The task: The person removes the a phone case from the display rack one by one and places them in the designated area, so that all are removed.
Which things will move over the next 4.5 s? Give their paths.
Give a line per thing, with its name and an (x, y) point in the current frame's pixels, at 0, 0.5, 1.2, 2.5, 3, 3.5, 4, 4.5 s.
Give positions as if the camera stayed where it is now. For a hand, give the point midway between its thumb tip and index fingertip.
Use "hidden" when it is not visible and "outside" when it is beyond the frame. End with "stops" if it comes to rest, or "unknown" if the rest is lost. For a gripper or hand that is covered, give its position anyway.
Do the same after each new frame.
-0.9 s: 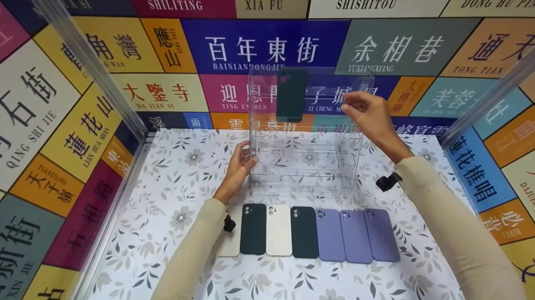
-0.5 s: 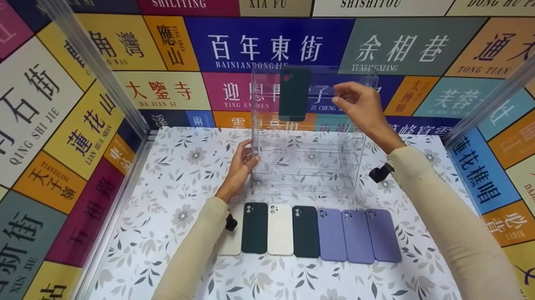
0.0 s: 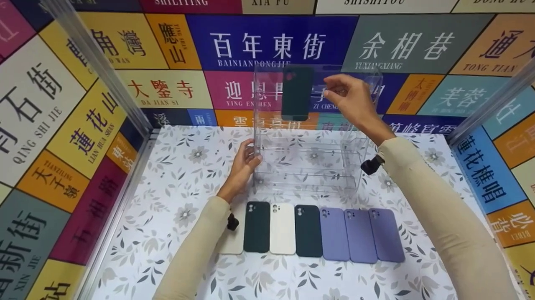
dark green phone case: (296, 93) (296, 93) (295, 92) (313, 104) (327, 123) (339, 144) (351, 163) (362, 175)
right hand: (329, 83) (319, 80) (315, 73) (336, 85) (351, 104) (362, 125) (372, 144) (385, 156)

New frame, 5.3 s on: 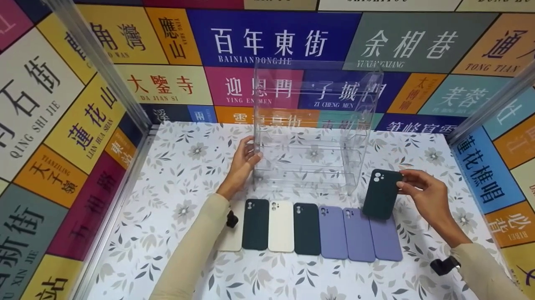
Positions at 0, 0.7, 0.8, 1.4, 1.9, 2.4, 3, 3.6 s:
dark green phone case: (382, 194) (400, 215) (402, 218) (414, 231) (414, 236) stops
right hand: (403, 174) (418, 190) (420, 192) (426, 204) (425, 210) stops

